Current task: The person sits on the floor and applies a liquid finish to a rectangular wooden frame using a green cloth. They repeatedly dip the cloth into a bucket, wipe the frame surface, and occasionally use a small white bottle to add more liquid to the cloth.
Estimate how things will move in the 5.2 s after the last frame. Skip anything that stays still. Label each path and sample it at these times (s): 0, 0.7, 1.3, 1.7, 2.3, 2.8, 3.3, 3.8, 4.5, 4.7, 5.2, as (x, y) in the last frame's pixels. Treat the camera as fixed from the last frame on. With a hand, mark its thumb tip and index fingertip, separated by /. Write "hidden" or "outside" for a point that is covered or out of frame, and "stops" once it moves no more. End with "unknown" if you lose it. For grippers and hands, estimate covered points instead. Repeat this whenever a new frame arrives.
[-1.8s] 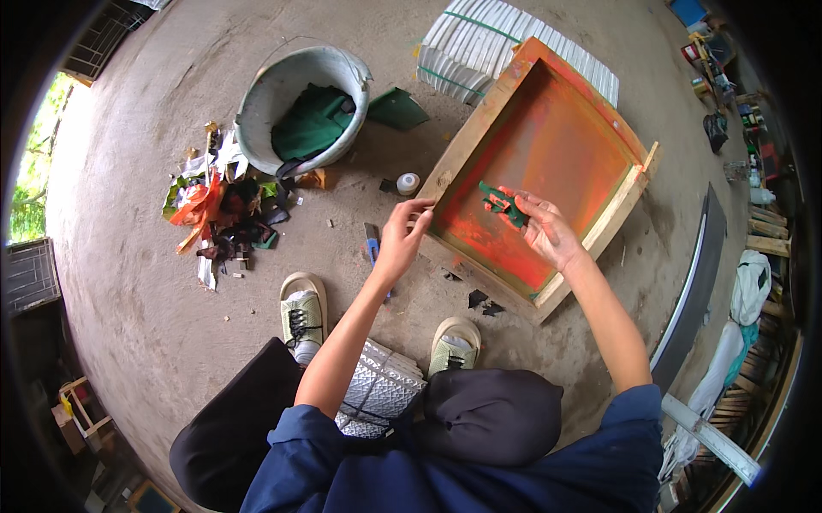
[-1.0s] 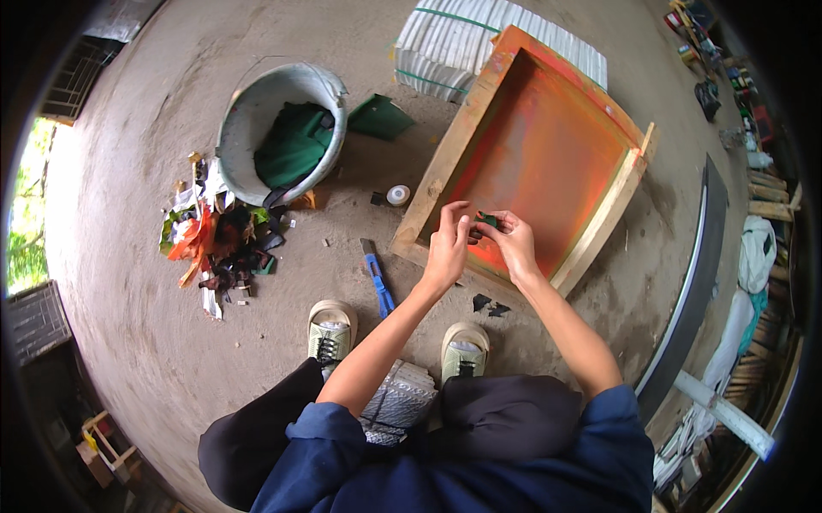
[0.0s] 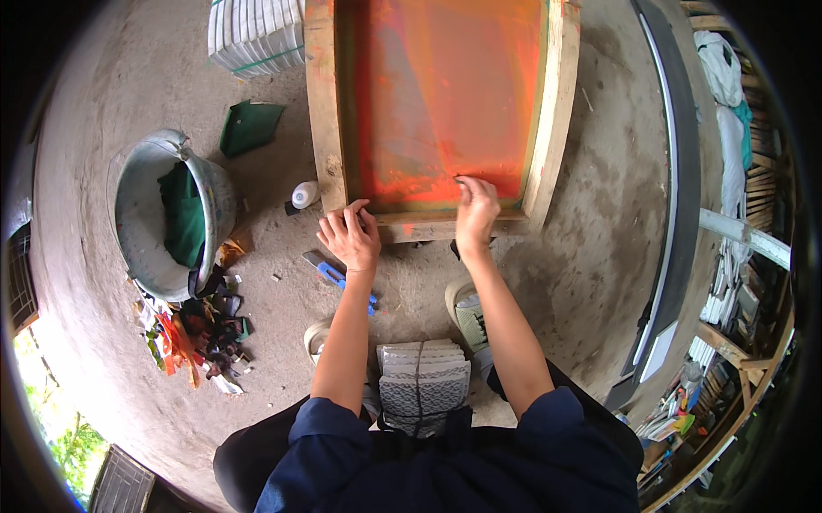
small ink-stained green rag: (460, 181) (505, 158) (421, 171) (414, 175) (438, 180) (456, 185) (390, 183) (461, 186) (397, 184) (375, 184) (155, 179)
left hand: (359, 210)/(363, 202) (357, 211)/(362, 202) (361, 207)/(365, 201) (360, 209)/(360, 201) (352, 212)/(352, 207) (351, 210)/(348, 205) (356, 212)/(353, 208) (348, 212)/(346, 210) (334, 212)/(334, 211) (327, 217)/(329, 214) (127, 213)/(141, 196)
right hand: (465, 189)/(461, 177) (508, 169)/(506, 154) (424, 184)/(420, 166) (420, 168)/(414, 160) (387, 198)/(381, 183) (459, 182)/(457, 172) (395, 190)/(392, 178) (460, 189)/(462, 180) (380, 191)/(378, 181) (367, 182)/(367, 176) (156, 192)/(145, 169)

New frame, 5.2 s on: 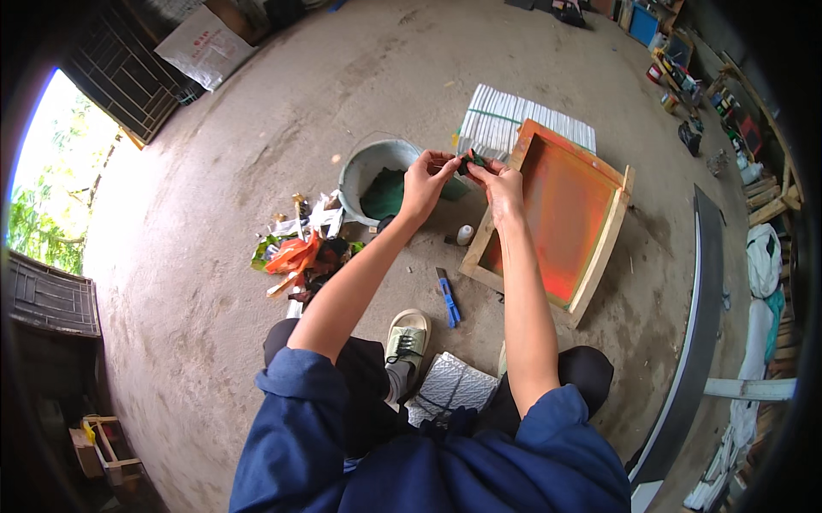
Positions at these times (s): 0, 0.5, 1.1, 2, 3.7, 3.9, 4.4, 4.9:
small ink-stained green rag: (470, 162) (430, 179) hidden hidden hidden hidden hidden hidden
large green cloth: (385, 195) (385, 195) (385, 195) (399, 195) (395, 262) (381, 261) (400, 239) (462, 251)
blue utility knife: (448, 298) (448, 298) (448, 298) (448, 298) (448, 298) (444, 293) (468, 277) (511, 228)
left hand: (457, 159)/(451, 161) (422, 183)/(418, 186) (314, 261)/(299, 253) (402, 208)/(399, 201) (393, 249)/(402, 242) (383, 258)/(391, 242) (402, 243)/(412, 209) (467, 251)/(482, 215)
right hand: (469, 165)/(466, 156) (436, 181)/(440, 172) (363, 240)/(354, 234) (525, 238)/(518, 231) (455, 261)/(459, 258) (441, 304)/(449, 288) (456, 270)/(460, 267) (482, 223)/(487, 207)

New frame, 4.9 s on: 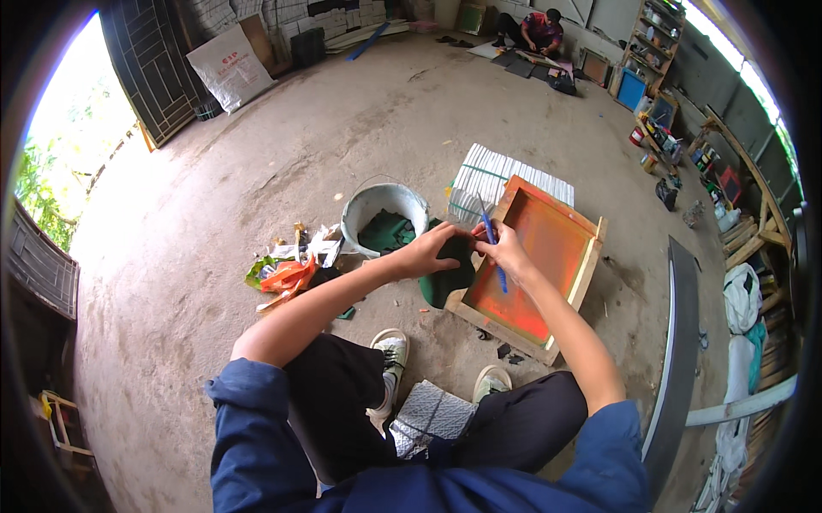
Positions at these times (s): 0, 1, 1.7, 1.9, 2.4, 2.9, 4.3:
large green cloth: (448, 271) (419, 238) (434, 248) (436, 249) (432, 247) (425, 266) (460, 262)
blue utility knife: (493, 244) (496, 264) (461, 235) (454, 230) (450, 234) (497, 277) (487, 260)
left hand: (454, 265)/(469, 235) (437, 221)/(444, 210) (440, 235)/(455, 207) (440, 232)/(459, 207) (435, 234)/(452, 204) (426, 252)/(449, 226) (461, 244)/(456, 216)
right hand: (468, 245)/(473, 232) (487, 245)/(485, 249) (470, 244)/(473, 241) (471, 245)/(468, 234) (464, 250)/(464, 246) (488, 268)/(485, 265) (486, 244)/(472, 248)

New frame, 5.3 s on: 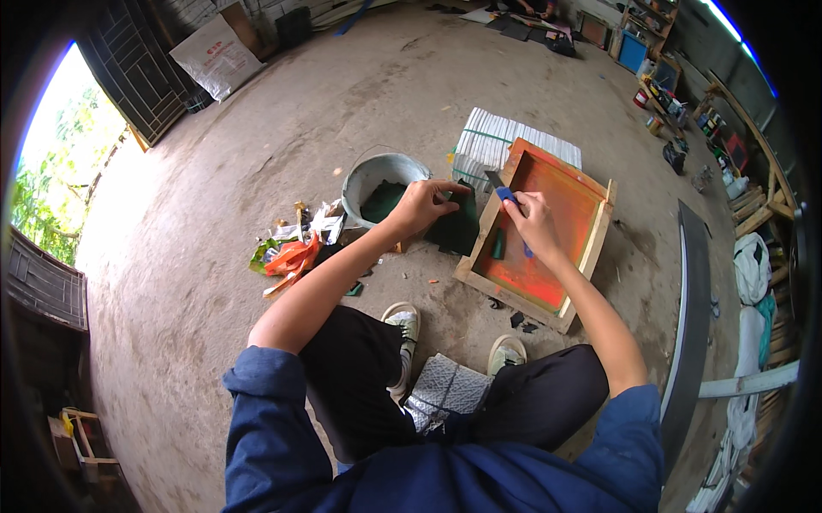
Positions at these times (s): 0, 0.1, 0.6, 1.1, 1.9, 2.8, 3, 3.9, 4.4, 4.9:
large green cloth: (455, 222) (449, 217) (451, 215) (446, 218) (393, 202) stops
blue utility knife: (510, 205) (501, 206) (467, 201) (459, 208) (438, 279) (444, 295) stops
small green cloth strip: (498, 245) (498, 245) (498, 245) (498, 245) (498, 245) (485, 218) (508, 239) (551, 294) (551, 269) (540, 193)
small green cloth offcut: hidden hidden hidden hidden hidden (493, 247) (521, 262) (498, 250) (472, 254) (445, 258)
left hand: (456, 210)/(468, 191) (448, 209)/(461, 188) (456, 207)/(467, 180) (442, 209)/(456, 184) (388, 193)/(388, 180) (478, 222)/(483, 205) (476, 224)/(478, 211) (486, 252)/(492, 244) (459, 276)/(466, 262) (456, 284)/(473, 261)
right hand: (503, 204)/(502, 202) (497, 209)/(499, 204) (474, 210)/(478, 207) (471, 223)/(472, 221) (441, 289)/(445, 285) (486, 225)/(476, 221) (509, 245)/(503, 243) (559, 273)/(550, 282) (553, 255)/(557, 259) (541, 195)/(538, 185)

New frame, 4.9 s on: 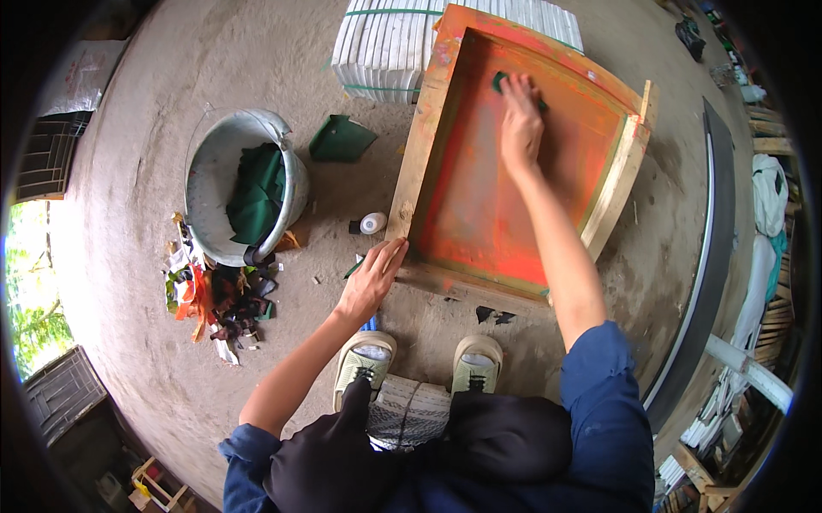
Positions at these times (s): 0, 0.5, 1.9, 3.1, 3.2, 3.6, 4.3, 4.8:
small green cloth strip: (506, 85) (476, 137) hidden (527, 267) (526, 267) (491, 260) (538, 251) (441, 239)
right hand: (510, 101)/(502, 84) (500, 142)/(488, 126) (464, 228)/(444, 216) (530, 272)/(534, 266) (525, 273)/(529, 268) (464, 252)/(465, 247) (545, 259)/(551, 251) (460, 246)/(461, 240)

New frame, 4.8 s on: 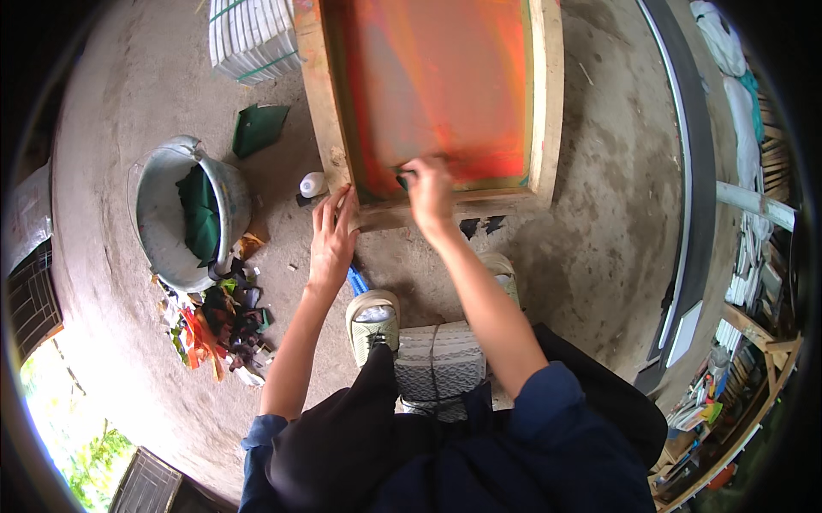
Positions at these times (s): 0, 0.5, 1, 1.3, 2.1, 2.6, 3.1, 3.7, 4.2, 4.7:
small green cloth strip: (406, 177) (471, 165) (402, 172) (488, 158) (403, 172) (414, 179) (378, 184) (424, 131) (617, 176) (549, 229)
left hand: (352, 236)/(352, 190) (357, 238)/(357, 191) (351, 234)/(352, 189) (359, 237)/(358, 190) (359, 235)/(357, 188) (358, 236)/(356, 189) (358, 236)/(355, 188) (373, 169)/(372, 120) (404, 222)/(394, 215) (488, 279)/(466, 239)
right hand: (420, 172)/(417, 165) (470, 175)/(471, 165) (406, 172)/(405, 169) (491, 167)/(489, 156) (414, 180)/(408, 170) (418, 189)/(419, 173) (384, 192)/(381, 183) (420, 140)/(409, 127) (640, 178)/(633, 169) (538, 232)/(561, 198)

